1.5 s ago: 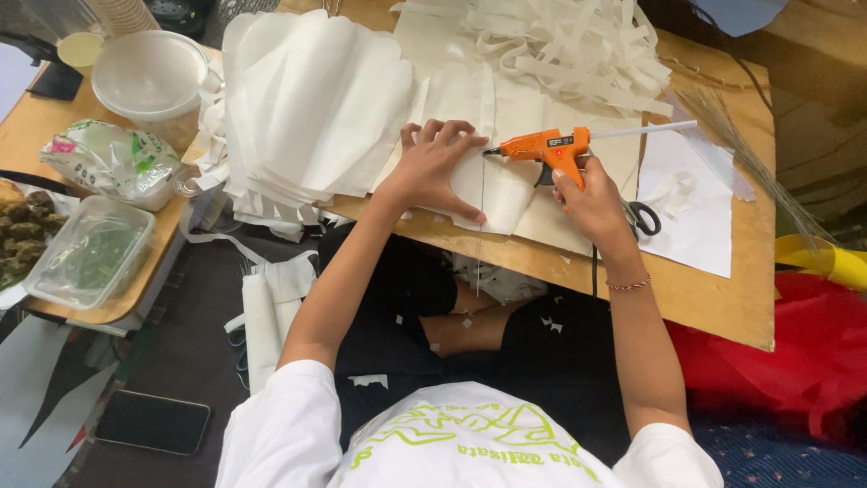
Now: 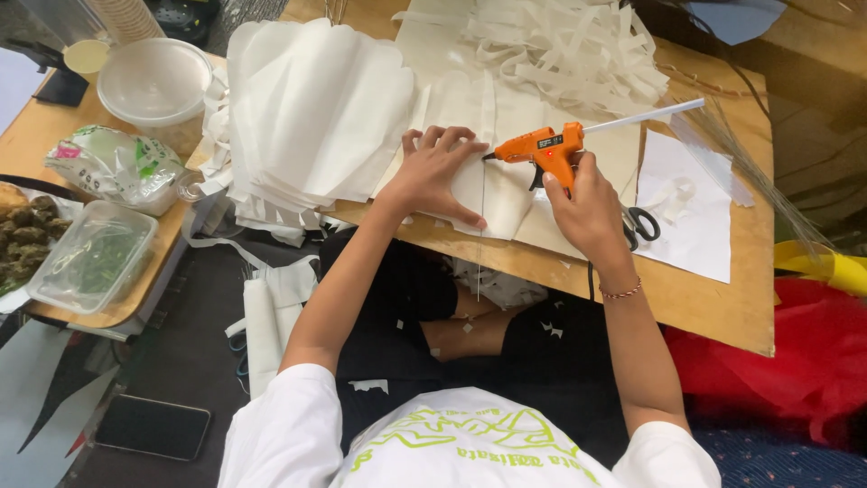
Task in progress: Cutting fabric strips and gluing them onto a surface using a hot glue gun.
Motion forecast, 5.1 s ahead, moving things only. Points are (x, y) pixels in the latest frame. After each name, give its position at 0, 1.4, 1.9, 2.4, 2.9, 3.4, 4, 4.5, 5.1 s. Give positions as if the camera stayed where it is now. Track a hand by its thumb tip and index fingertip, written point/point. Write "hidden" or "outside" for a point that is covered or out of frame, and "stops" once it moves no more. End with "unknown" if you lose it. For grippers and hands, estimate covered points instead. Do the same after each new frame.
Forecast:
right hand: (551, 173)/(572, 160) (556, 184)/(566, 163) (552, 185)/(560, 166) (553, 185)/(562, 167) (550, 184)/(558, 163) (548, 188)/(557, 165) (549, 188)/(559, 167) (547, 186)/(555, 164) (550, 192)/(559, 170)

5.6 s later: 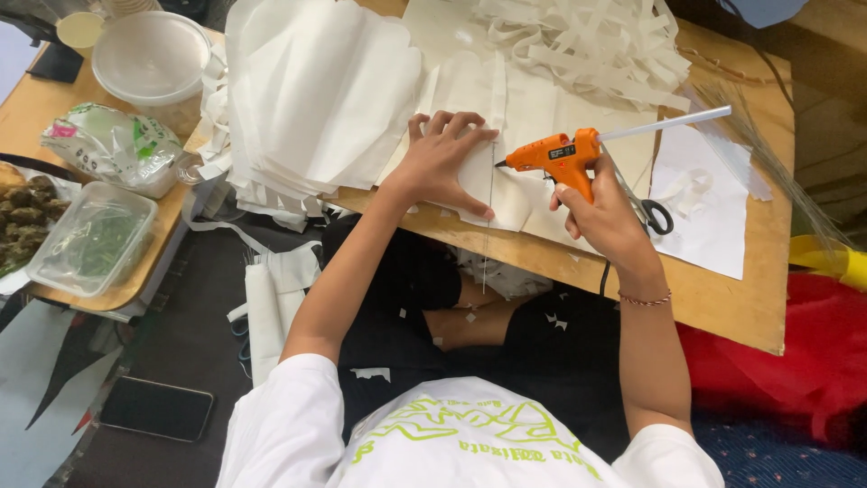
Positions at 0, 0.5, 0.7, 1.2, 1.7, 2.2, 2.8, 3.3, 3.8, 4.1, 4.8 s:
orange hot glue gun: (559, 155) (559, 159) (555, 161) (553, 164) (551, 168) (554, 172) (556, 177) (556, 181) (559, 184) stops
right hand: (561, 185)/(571, 162) (562, 190)/(571, 168) (559, 193)/(569, 170) (558, 198)/(568, 175) (557, 201)/(568, 180) (558, 205)/(568, 185) (561, 209)/(569, 188) (560, 215)/(569, 197) (562, 218)/(572, 199) stops

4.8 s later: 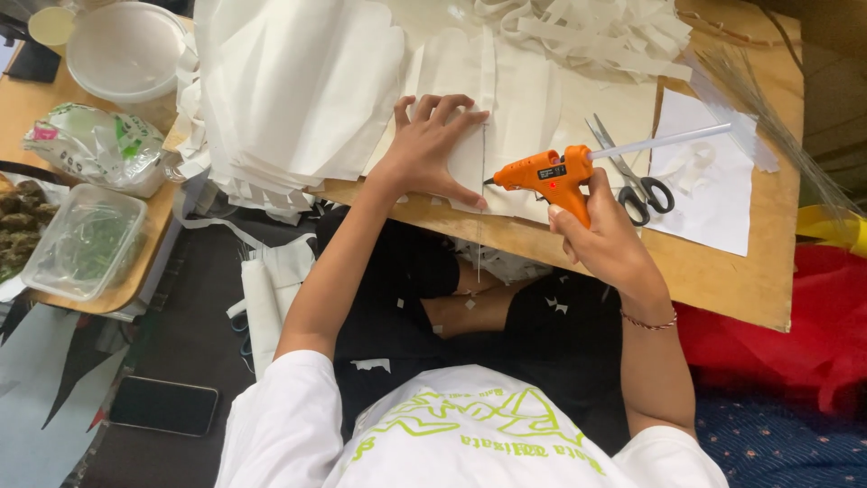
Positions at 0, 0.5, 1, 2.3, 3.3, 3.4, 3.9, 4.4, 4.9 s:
orange hot glue gun: (550, 172) (551, 170) (553, 173) (547, 182) (577, 185) (597, 182) (755, 181) (746, 176) (734, 170)
left hand: (484, 212)/(489, 119) (484, 212)/(489, 119) (483, 212)/(489, 119) (483, 215)/(489, 120) (478, 216)/(486, 118) (483, 203)/(486, 119) (487, 159)/(486, 119) (487, 163)/(486, 121) (487, 174)/(485, 121)
right hand: (556, 209)/(566, 189) (552, 204)/(563, 185) (555, 207)/(566, 188) (552, 218)/(561, 197) (577, 220)/(579, 189) (595, 215)/(591, 191) (739, 209)/(743, 190) (732, 190)/(715, 195) (731, 194)/(730, 233)

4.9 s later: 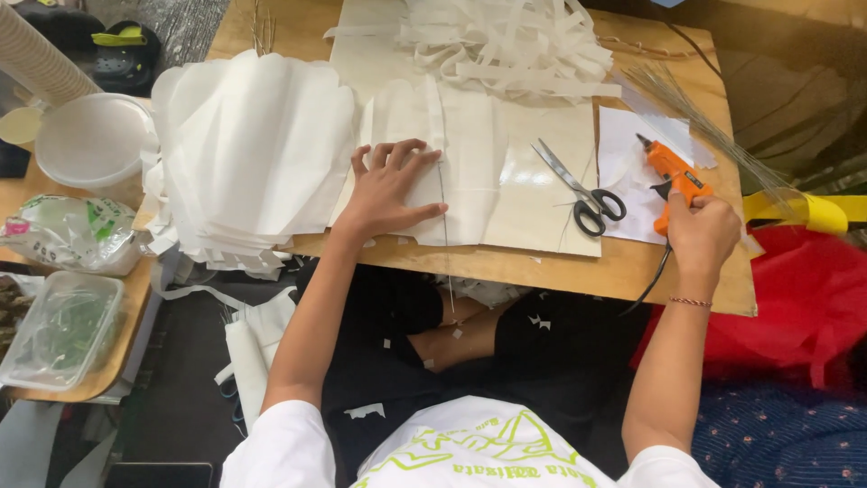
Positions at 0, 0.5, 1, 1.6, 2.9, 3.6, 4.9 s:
orange hot glue gun: (675, 171) (700, 152) (749, 134) (672, 148) stops
narrow white fabric strip: (433, 113) (433, 113) (433, 113) (433, 113) (433, 113) (435, 111) (436, 188)
left hand: (445, 208)/(437, 159) (445, 208)/(437, 160) (446, 208)/(438, 160) (446, 210)/(437, 159) (443, 205)/(441, 156) (431, 174)/(427, 146) (428, 172)/(439, 172)
right hand: (678, 193)/(683, 229) (700, 176)/(703, 213) (745, 163)/(748, 208) (673, 168)/(679, 199) (476, 143)/(480, 141) (435, 140)/(446, 143) (444, 254)/(442, 249)

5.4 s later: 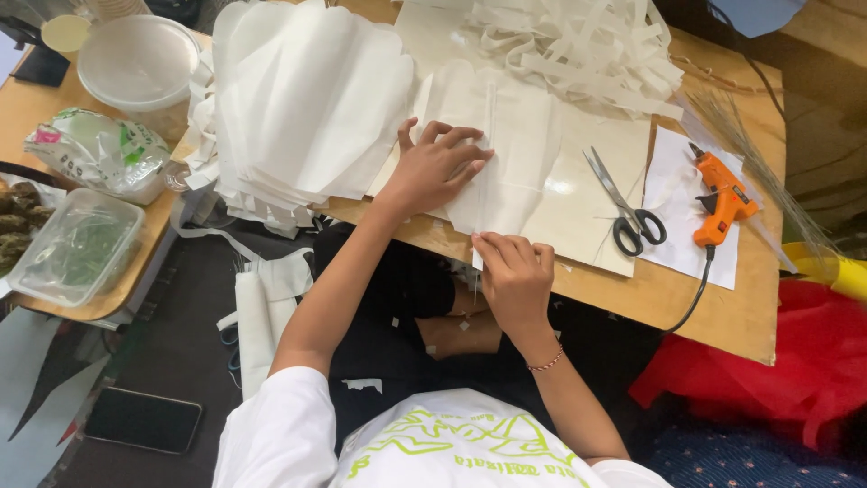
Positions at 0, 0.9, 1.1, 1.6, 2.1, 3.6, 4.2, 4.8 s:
narrow white fabric strip: (485, 174) (486, 174) (488, 173) (486, 183) (486, 183) (486, 183) (485, 178) (484, 143)
thin metal wire: (482, 218) (482, 218) (482, 218) (482, 218) (482, 218) (482, 218) (474, 230) (472, 197)
left hand: (481, 164)/(486, 163) (484, 189)/(484, 162) (490, 212)/(487, 163) (489, 233)/(491, 158) (472, 173)/(490, 161) (452, 183)/(434, 199) (475, 251)/(475, 249) (483, 171)/(484, 167)
right hand: (487, 249)/(474, 240) (486, 252)/(476, 244) (477, 260)/(475, 248) (514, 192)/(486, 176) (504, 208)/(482, 189) (594, 252)/(584, 231) (627, 244)/(638, 224) (496, 239)/(476, 219)

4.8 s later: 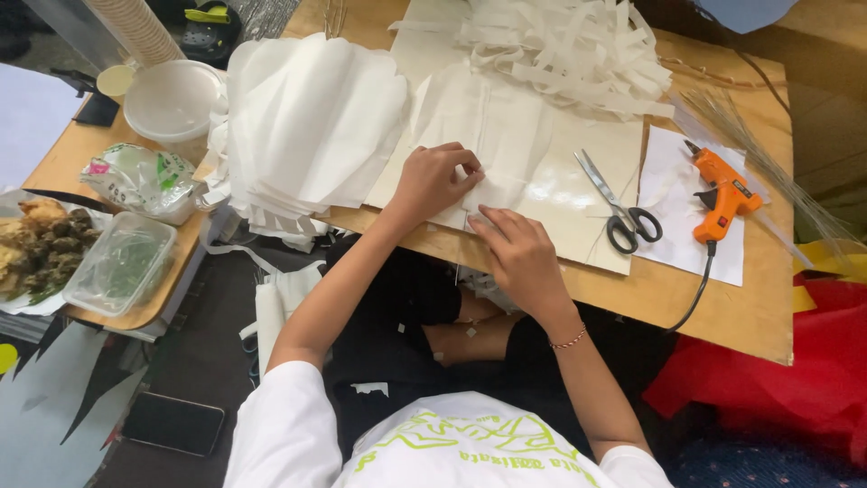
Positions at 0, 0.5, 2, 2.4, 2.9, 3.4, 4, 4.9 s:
orange hot glue gun: (723, 182) (723, 182) (769, 176) (583, 197) (537, 197) (533, 199) stops
left hand: (476, 178)/(476, 174) (470, 229)/(473, 199) (472, 229)/(471, 195) (471, 239)/(473, 195) stops
right hand: (489, 241)/(469, 223) (495, 220)/(474, 209) (753, 206)/(753, 188) (581, 233)/(588, 210) (537, 229)/(549, 210) (534, 230)/(546, 214) stops

